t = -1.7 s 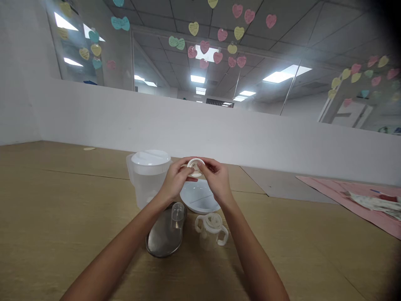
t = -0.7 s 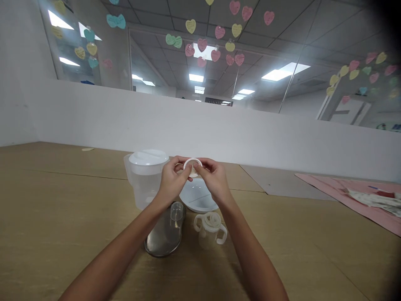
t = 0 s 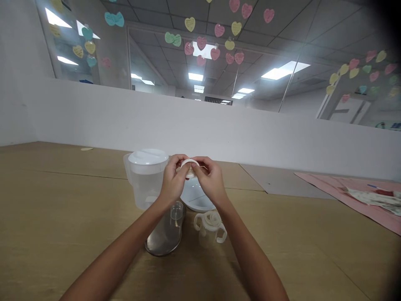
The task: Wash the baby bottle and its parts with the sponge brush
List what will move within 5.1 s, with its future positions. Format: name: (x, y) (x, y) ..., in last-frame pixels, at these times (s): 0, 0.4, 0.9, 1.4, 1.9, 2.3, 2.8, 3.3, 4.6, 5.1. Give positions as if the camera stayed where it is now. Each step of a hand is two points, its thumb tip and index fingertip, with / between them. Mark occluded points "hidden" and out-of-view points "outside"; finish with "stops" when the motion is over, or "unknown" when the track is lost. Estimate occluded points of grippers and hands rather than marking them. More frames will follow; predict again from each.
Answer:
white screw collar ring: (190, 166) (192, 164) (190, 167) (191, 164) (188, 159) (193, 160) (192, 161) (193, 160) (203, 207) (200, 212)
clear silicone nipple: (193, 168) (193, 167) (192, 166) (191, 165) (195, 159) (200, 160) (200, 161) (200, 161) (204, 201) (201, 203)
baby bottle with handles: (209, 228) (209, 228) (209, 228) (209, 228) (209, 228) (209, 228) (209, 228) (209, 228) (197, 224) (197, 224)
left hand: (190, 163)/(190, 162) (192, 162)/(192, 157) (189, 164)/(190, 162) (192, 164)/(194, 157) (191, 161)/(191, 153) (193, 159)/(195, 153) (193, 163)/(199, 161) (200, 167)/(196, 154) (199, 227)/(204, 205) (196, 227)/(200, 215)
right hand: (193, 165)/(190, 161) (195, 162)/(194, 157) (193, 165)/(189, 160) (194, 166)/(193, 160) (201, 159)/(195, 153) (201, 159)/(198, 157) (207, 158)/(203, 159) (204, 159)/(201, 157) (207, 202)/(208, 201) (206, 200)/(196, 208)

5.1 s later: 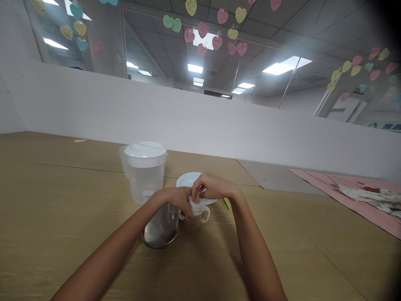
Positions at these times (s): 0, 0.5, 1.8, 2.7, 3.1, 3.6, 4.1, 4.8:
clear bottle cap: (172, 212) (172, 212) (172, 212) (172, 212) (174, 205) (195, 182) (198, 194) (197, 195)
left hand: (193, 220)/(197, 209) (193, 220)/(200, 208) (194, 219)/(197, 205) (191, 224)/(197, 201) (173, 209)/(177, 200) (193, 187)/(195, 176) (198, 202)/(202, 194) (199, 203)/(200, 193)
right hand: (203, 195)/(193, 202) (200, 199)/(195, 193) (193, 206)/(195, 194) (195, 206)/(194, 190) (192, 206)/(194, 184) (207, 183)/(206, 188) (202, 203)/(201, 197) (201, 203)/(200, 192)

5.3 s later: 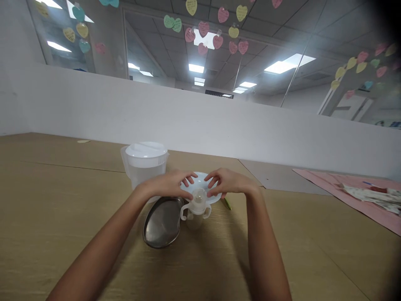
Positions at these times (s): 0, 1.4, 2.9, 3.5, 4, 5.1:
white screw collar ring: (198, 206) (199, 207) (199, 208) (198, 208) (197, 207) (214, 159)
clear silicone nipple: (199, 198) hidden hidden hidden hidden (218, 155)
left hand: (194, 196)/(197, 179) (192, 220)/(192, 208) (192, 221)/(198, 205) (190, 222)/(194, 206) (187, 222)/(190, 209) (190, 199)/(191, 184)
right hand: (208, 195)/(205, 184) (196, 202)/(197, 197) (190, 201)/(199, 200) (194, 211)/(198, 205) (195, 214)/(192, 199) (224, 153)/(221, 149)

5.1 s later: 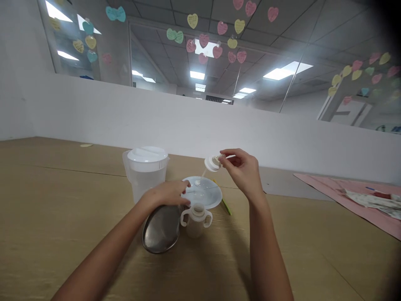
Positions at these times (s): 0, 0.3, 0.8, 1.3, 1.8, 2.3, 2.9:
white screw collar ring: (212, 164) (206, 165) (233, 158) (214, 165) (196, 173) (200, 174) (192, 196)
clear silicone nipple: (217, 160) (210, 162) (237, 156) (218, 162) (201, 169) (205, 171) (208, 194)
weighted straw with disc: (202, 176) (196, 176) (200, 187) hidden hidden hidden hidden
left hand: (189, 203)/(191, 189) (199, 176)/(203, 176) (196, 183)/(196, 185) (199, 191)/(198, 184) (208, 177)/(205, 160) (207, 182)/(205, 161) (189, 194)/(191, 189)
right hand: (223, 158)/(220, 154) (214, 159)/(213, 156) (242, 153)/(241, 150) (222, 159)/(220, 156) (200, 168)/(199, 164) (206, 169)/(201, 168) (211, 202)/(209, 195)

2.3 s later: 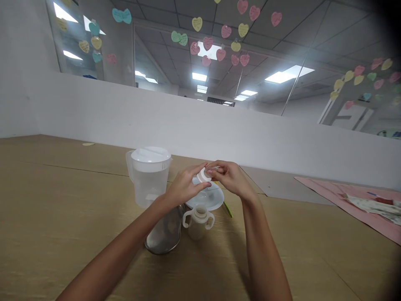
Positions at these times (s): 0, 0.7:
white screw collar ring: (204, 176) (194, 197)
clear silicone nipple: (209, 172) (210, 196)
left hand: (211, 184)/(209, 163) (192, 195)/(193, 191)
right hand: (210, 171)/(205, 169) (213, 204)/(211, 197)

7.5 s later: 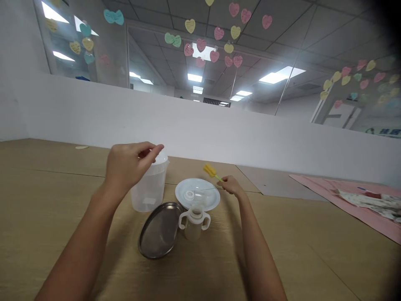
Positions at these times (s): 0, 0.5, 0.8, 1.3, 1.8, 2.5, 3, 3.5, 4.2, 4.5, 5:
weighted straw with disc: hidden hidden (203, 187) (197, 173) (196, 166) (189, 169) (187, 166) (178, 165) (162, 221) (160, 221) (156, 221)
yellow sponge brush with green handle: (216, 175) (207, 176) (202, 176) (200, 160) (199, 156) (204, 164) (215, 158) (204, 185) (211, 190) (207, 195) (210, 161)
left hand: (160, 146)/(156, 152) (177, 160)/(173, 170) (180, 164)/(175, 173) (198, 176)/(198, 177) (197, 173)/(198, 176) (192, 164)/(192, 169) (188, 160)/(191, 161) (179, 155)/(183, 156) (177, 208)/(173, 207) (191, 195)/(187, 200) (191, 176)/(190, 175)

